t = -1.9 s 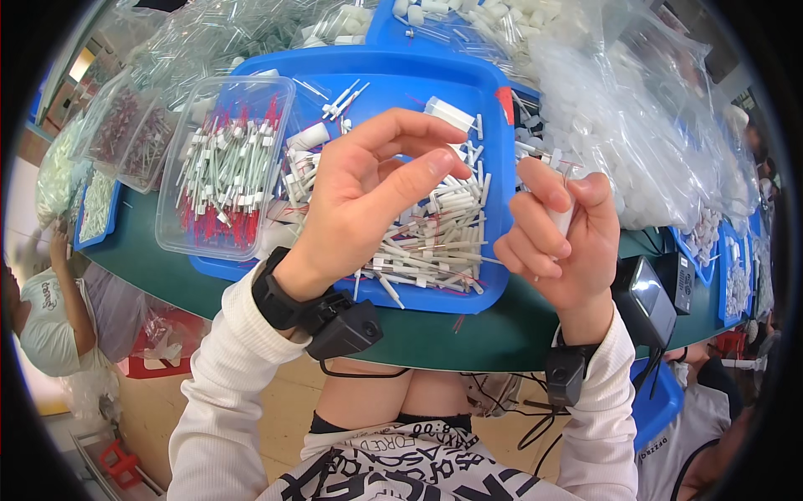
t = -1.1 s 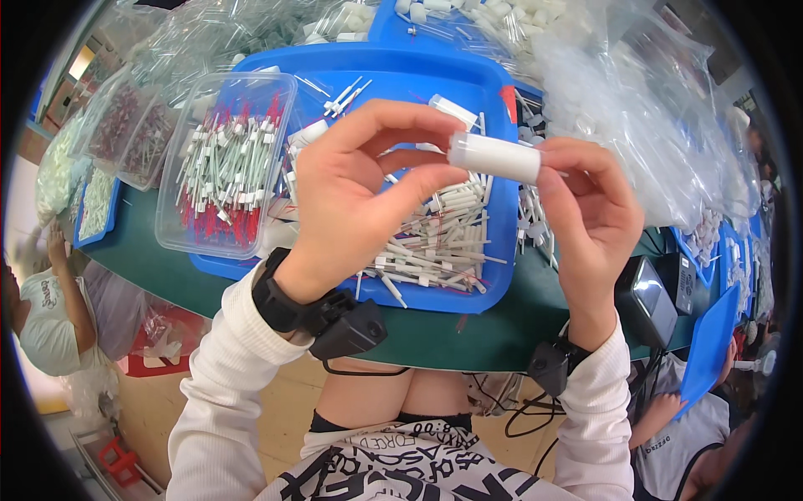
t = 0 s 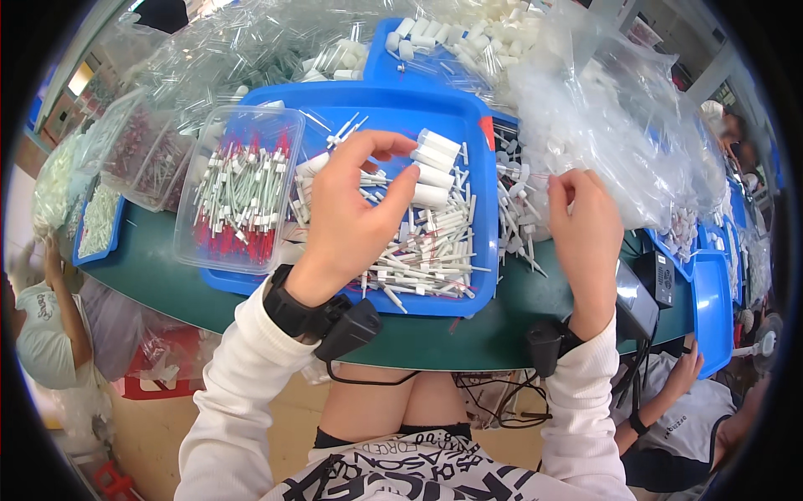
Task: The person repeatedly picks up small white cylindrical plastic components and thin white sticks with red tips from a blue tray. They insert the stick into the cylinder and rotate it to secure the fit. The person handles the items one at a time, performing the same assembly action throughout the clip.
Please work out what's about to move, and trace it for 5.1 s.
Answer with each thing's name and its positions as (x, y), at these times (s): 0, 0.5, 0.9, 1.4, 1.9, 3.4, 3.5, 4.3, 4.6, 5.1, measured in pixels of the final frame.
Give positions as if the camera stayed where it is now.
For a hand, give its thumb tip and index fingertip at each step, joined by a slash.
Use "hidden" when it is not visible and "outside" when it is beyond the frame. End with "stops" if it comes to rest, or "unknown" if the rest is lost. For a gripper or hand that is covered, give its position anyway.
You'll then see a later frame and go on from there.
thin white stick with cap and red wires: hidden hidden hidden (390, 162) (400, 176) (409, 156) (409, 156) (418, 167) (407, 155) (442, 173)
clear plastic tube: hidden hidden hidden hidden hidden (504, 207) (503, 207) (515, 213) (523, 211) hidden
left hand: (410, 176)/(407, 151) (417, 182)/(421, 163) (424, 184)/(427, 165) (414, 170)/(427, 144) (420, 179)/(435, 162) (403, 157)/(400, 128) (406, 159)/(401, 129) (412, 174)/(404, 143) (402, 164)/(393, 136) (426, 189)/(431, 151)
right hand: (544, 191)/(554, 200) (525, 208)/(537, 204) (576, 173)/(582, 178) (428, 43)/(439, 40) (468, 55)/(466, 38) (473, 202)/(472, 172) (472, 201)/(473, 170) (486, 196)/(481, 158) (481, 195)/(486, 152) (486, 204)/(480, 167)

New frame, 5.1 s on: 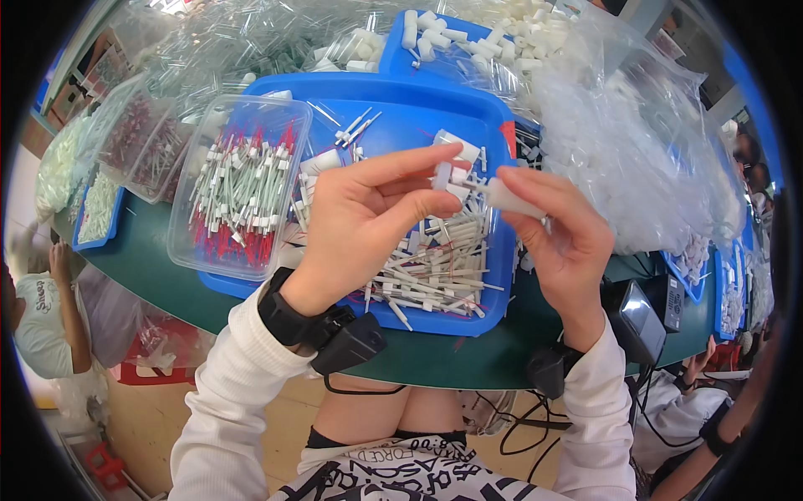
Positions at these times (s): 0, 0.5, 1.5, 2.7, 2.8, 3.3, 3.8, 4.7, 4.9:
thin white stick with cap and red wires: (462, 183) (456, 194) (426, 189) (437, 182) (441, 182) (459, 187) (463, 209) (471, 206) (468, 219)
white cylinder: (516, 198) (491, 199) (461, 191) (472, 190) (473, 196) (490, 200) (495, 221) (503, 217) (500, 227)
clear plastic tube: hidden hidden (545, 208) (521, 199) (512, 211) (492, 201) (495, 221) (503, 217) (500, 227)
left hand: (444, 199)/(451, 157) (448, 211)/(465, 170) (453, 203)/(456, 172) (441, 188)/(453, 158) (444, 200)/(457, 161) (451, 209)/(466, 167) (447, 219)/(461, 192) (446, 218)/(458, 202) (438, 219)/(447, 224)
right hand: (507, 219)/(505, 179) (491, 218)/(492, 180) (509, 219)/(542, 194) (510, 216)/(511, 187) (498, 224)/(501, 191) (496, 229)/(505, 193) (486, 235)/(494, 202) (483, 230)/(493, 194) (481, 240)/(490, 203)

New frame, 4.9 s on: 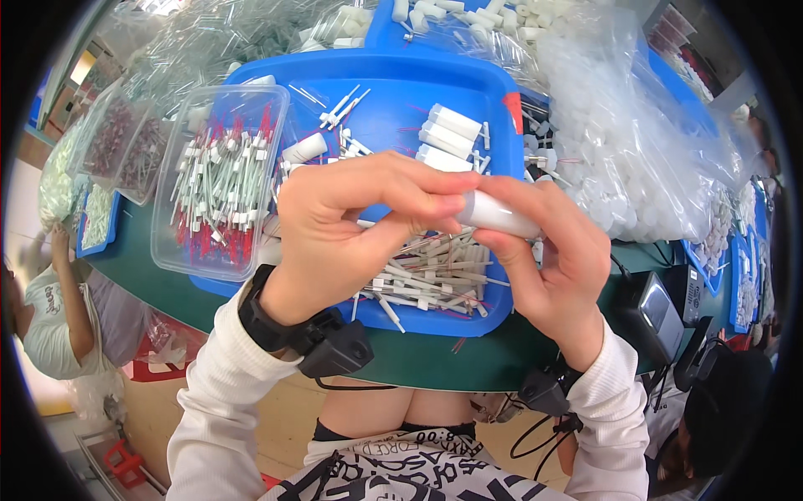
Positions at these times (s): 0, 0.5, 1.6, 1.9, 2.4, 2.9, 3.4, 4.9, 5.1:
thin white stick with cap and red wires: (465, 207) (459, 194) (468, 193) (467, 204) (456, 167) (470, 160) (545, 174) (533, 224) (518, 222)
white cylinder: (504, 215) (495, 208) (508, 208) (506, 211) (482, 202) (466, 201) (525, 206) (525, 241) (510, 245)
clear plastic tube: (504, 215) (495, 208) (508, 208) (506, 211) (482, 202) (466, 201) (525, 206) (525, 241) (510, 245)
left hand: (430, 208)/(440, 213) (447, 220)/(451, 171) (441, 212)/(452, 170) (440, 221)/(454, 165) (461, 217)/(469, 148) (459, 206)/(460, 140) (471, 208)/(437, 157) (426, 163)/(436, 154) (426, 165)/(437, 156)
right hand: (482, 230)/(491, 187) (477, 230)/(490, 177) (484, 222)/(505, 173) (489, 231)/(502, 181) (524, 213)/(486, 215) (470, 256)/(470, 236) (581, 171)/(521, 169) (525, 238)/(488, 235) (554, 197)/(477, 244)

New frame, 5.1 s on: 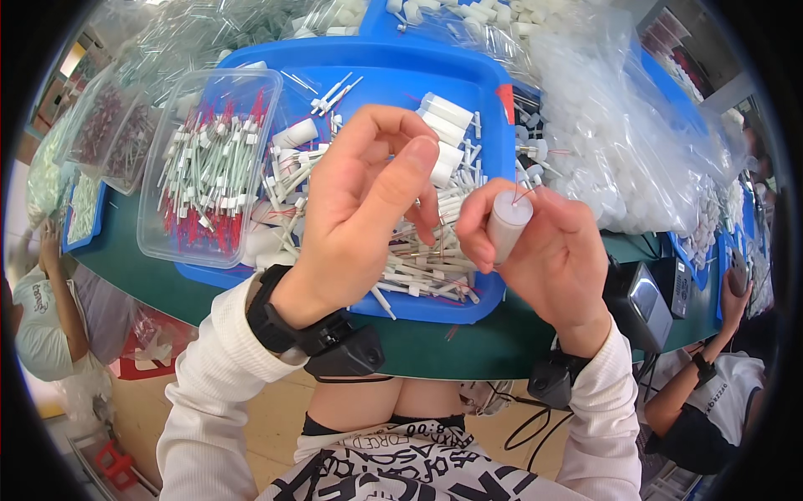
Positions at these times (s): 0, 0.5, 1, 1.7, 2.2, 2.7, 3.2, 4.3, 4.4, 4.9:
thin white stick with cap and red wires: (513, 207) (496, 188) (477, 208) (464, 162) hidden hidden hidden hidden hidden hidden
white cylinder: (506, 229) (515, 198) (513, 212) (499, 169) (417, 169) (417, 169) (417, 169) (417, 169) (417, 169) hidden
clear plastic tube: (506, 229) (515, 198) (513, 212) (499, 169) (417, 169) (417, 169) (417, 169) (417, 169) (417, 169) hidden
clear plastic tube: hidden hidden hidden hidden hidden (485, 184) (431, 145) hidden hidden hidden
thin white stick with cap and red wires: hidden hidden hidden hidden hidden hidden hidden (526, 249) (493, 288) (439, 122)
white cylinder: (295, 134) (295, 134) (295, 134) (295, 134) (295, 134) (295, 134) (295, 134) (295, 134) (295, 134) (339, 55)
left hand: (423, 147)/(432, 140) (353, 116)/(370, 94) (466, 228)/(483, 182) (445, 175)/(458, 140) (413, 130)/(392, 76) (447, 196)/(470, 144) (439, 166)/(433, 114) (467, 258)/(493, 213) (451, 289)/(476, 244) (403, 159)/(398, 108)
right hand: (548, 183)/(472, 228) (497, 208)/(497, 168) (482, 226)/(508, 181) (498, 199)/(515, 161) (488, 163)/(499, 135) (476, 210)/(493, 186) (540, 207)/(554, 197) (473, 48)/(473, 73) (370, 78)/(367, 77) (386, 84)/(395, 65)

